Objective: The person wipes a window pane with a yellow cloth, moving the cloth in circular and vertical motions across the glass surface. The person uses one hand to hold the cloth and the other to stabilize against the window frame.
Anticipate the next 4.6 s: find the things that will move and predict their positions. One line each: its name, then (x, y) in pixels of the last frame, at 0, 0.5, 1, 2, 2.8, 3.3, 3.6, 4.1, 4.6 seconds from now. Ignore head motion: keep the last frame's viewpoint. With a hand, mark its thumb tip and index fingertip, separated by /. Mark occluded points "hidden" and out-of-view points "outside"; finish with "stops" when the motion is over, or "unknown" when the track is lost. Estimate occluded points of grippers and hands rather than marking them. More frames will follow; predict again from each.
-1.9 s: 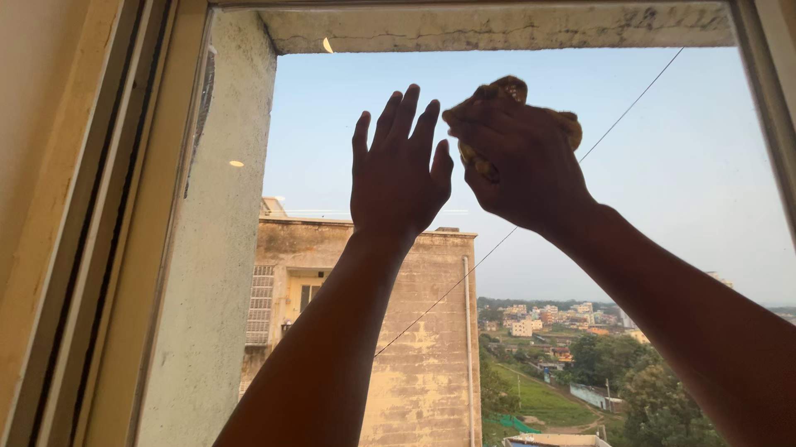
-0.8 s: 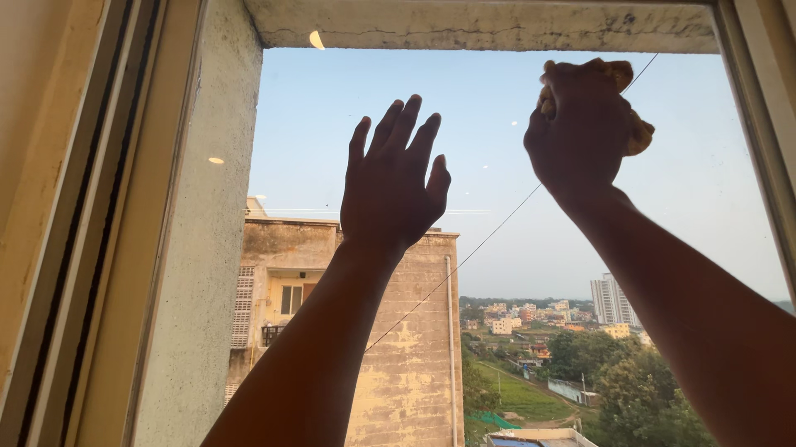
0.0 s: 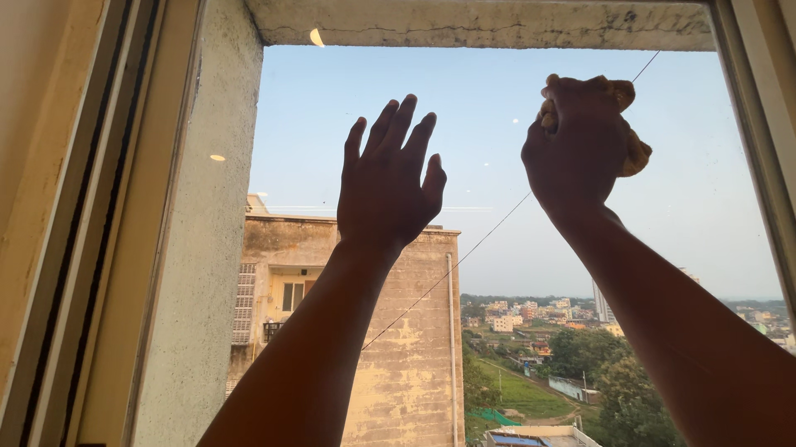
yellow cloth: (593, 125) (529, 127) (532, 118) (500, 140) (536, 115) (539, 138) (532, 167) (546, 229) (569, 323)
left hand: (433, 160)/(426, 117) (432, 161)/(426, 117) (436, 157)/(428, 113) (429, 160)/(421, 117) (435, 167)/(427, 125) (435, 176)/(422, 129) (424, 219)/(409, 165) (416, 289)/(412, 233) (419, 371)/(413, 306)
right hand: (543, 114)/(546, 82) (491, 154)/(476, 123) (482, 127)/(477, 98) (455, 150)/(450, 119) (490, 122)/(480, 106) (499, 155)/(482, 129) (492, 180)/(479, 147) (503, 246)/(493, 216) (526, 338)/(513, 309)

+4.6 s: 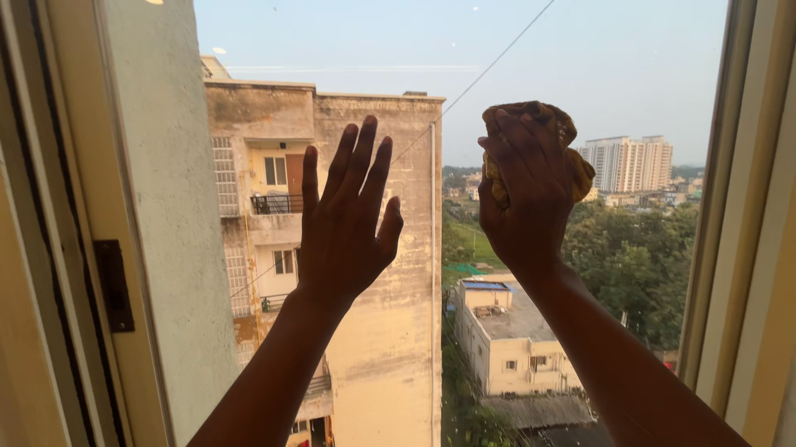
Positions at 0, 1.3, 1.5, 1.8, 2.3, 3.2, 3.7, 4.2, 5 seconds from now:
yellow cloth: (535, 155) (571, 251) (485, 259) (482, 262) (643, 239) (616, 246) (481, 274) (553, 258) (356, 324)
left hand: (391, 201)/(385, 138) (408, 239)/(410, 183) (406, 239)/(407, 185) (394, 240)/(406, 187) (399, 243)/(408, 190) (389, 245)/(399, 194) (388, 246)/(400, 193) (343, 250)/(342, 198) (274, 268)/(279, 216)
right hand: (493, 172)/(484, 142) (525, 245)/(539, 209) (442, 269)/(441, 227) (445, 283)/(429, 262) (601, 234)/(618, 201) (581, 257)/(584, 222) (447, 283)/(439, 255) (515, 272)/(510, 244) (317, 352)/(304, 334)

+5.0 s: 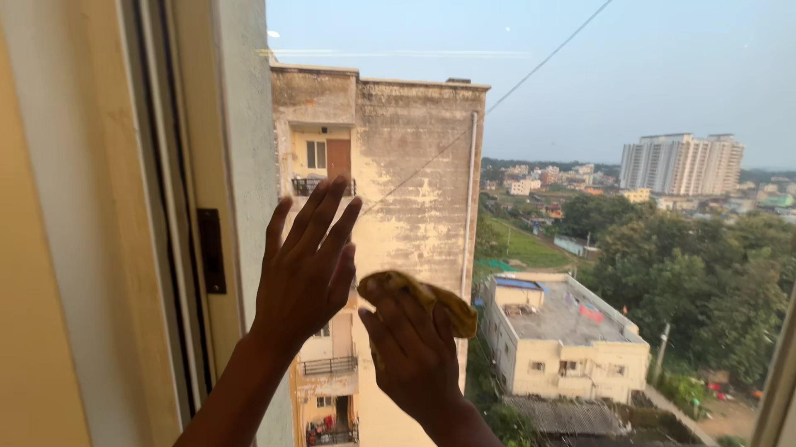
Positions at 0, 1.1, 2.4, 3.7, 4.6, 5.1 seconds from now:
yellow cloth: (417, 305) (340, 378) (446, 292) (752, 345) outside outside
left hand: (346, 247)/(356, 199) (276, 266)/(306, 218) (308, 279)/(303, 229) (437, 347)/(420, 296) (412, 392)/(393, 339) (412, 445)/(405, 391)
right hand: (379, 327)/(369, 310) (312, 428)/(307, 416) (408, 318)/(403, 307) (700, 359)/(708, 335) outside/(595, 438) outside/(695, 429)

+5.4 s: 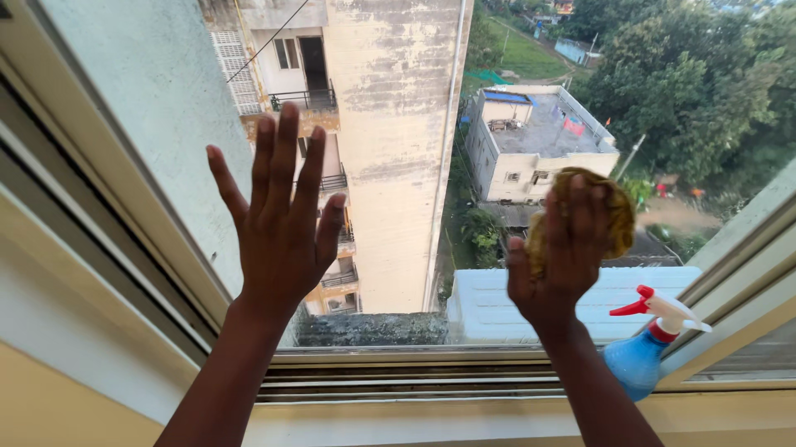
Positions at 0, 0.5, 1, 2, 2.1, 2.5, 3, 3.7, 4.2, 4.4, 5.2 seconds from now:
yellow cloth: (583, 220) (480, 231) (367, 249) (346, 286) (358, 287) (448, 289) (462, 297) (340, 324) (406, 336) (432, 332) (332, 326)
left hand: (339, 190)/(322, 130) (251, 215)/(215, 153) (245, 241)/(216, 184) (259, 245)/(222, 189) (261, 246)/(228, 188) (279, 248)/(244, 192) (304, 264)/(263, 214) (295, 275)/(271, 224) (292, 275)/(272, 225) (290, 276)/(268, 224) (285, 278)/(272, 223)
right hand: (519, 238)/(552, 194) (426, 256)/(436, 213) (331, 276)/(311, 243) (320, 318)/(298, 302) (334, 317)/(312, 302) (426, 315)/(403, 305) (439, 324)/(418, 311) (314, 359)/(297, 349) (405, 360)/(377, 351) (427, 357)/(394, 351) (314, 364)/(294, 355)

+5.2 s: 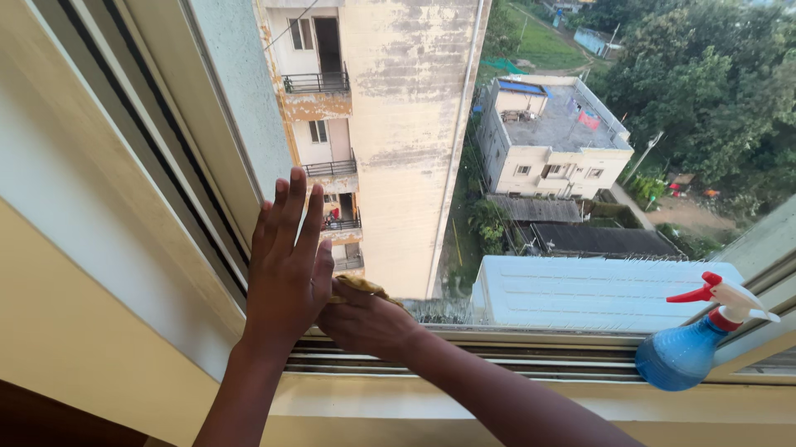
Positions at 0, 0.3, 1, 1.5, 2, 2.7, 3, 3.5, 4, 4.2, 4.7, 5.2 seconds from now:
yellow cloth: (358, 293) (372, 292) (493, 285) (542, 224) (605, 105) outside outside hidden hidden hidden hidden hidden
left hand: (324, 241)/(317, 186) (318, 242)/(319, 185) (330, 237)/(311, 181) (380, 213)/(363, 157) (421, 118)/(410, 39) outside outside unknown
right hand: (340, 328)/(322, 318) (362, 324)/(338, 307) (483, 312)/(452, 299) (519, 257)/(493, 239) (565, 158)/(540, 134) outside outside unknown

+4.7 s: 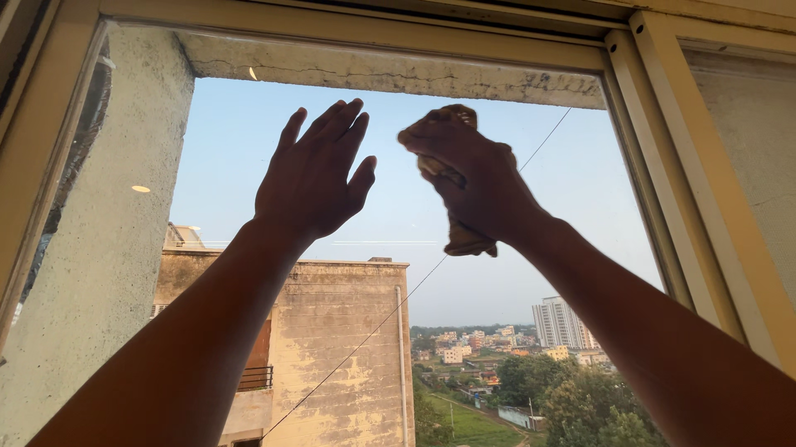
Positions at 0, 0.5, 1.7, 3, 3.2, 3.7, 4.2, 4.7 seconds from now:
yellow cloth: (460, 171) (519, 170) (411, 153) (536, 166) (473, 171) (492, 173) (455, 156) (447, 162)
left hand: (369, 162)/(359, 116) (372, 160)/(360, 114) (406, 193)/(375, 95) (389, 176)/(366, 118) (385, 175)/(366, 118) (380, 175)/(363, 120) (375, 173)/(356, 117) (368, 172)/(351, 114)
right hand: (425, 174)/(409, 140) (490, 142)/(496, 115) (385, 109)/(384, 100) (504, 141)/(514, 136) (435, 159)/(433, 141) (458, 162)/(445, 140) (407, 147)/(425, 125) (410, 157)/(398, 132)

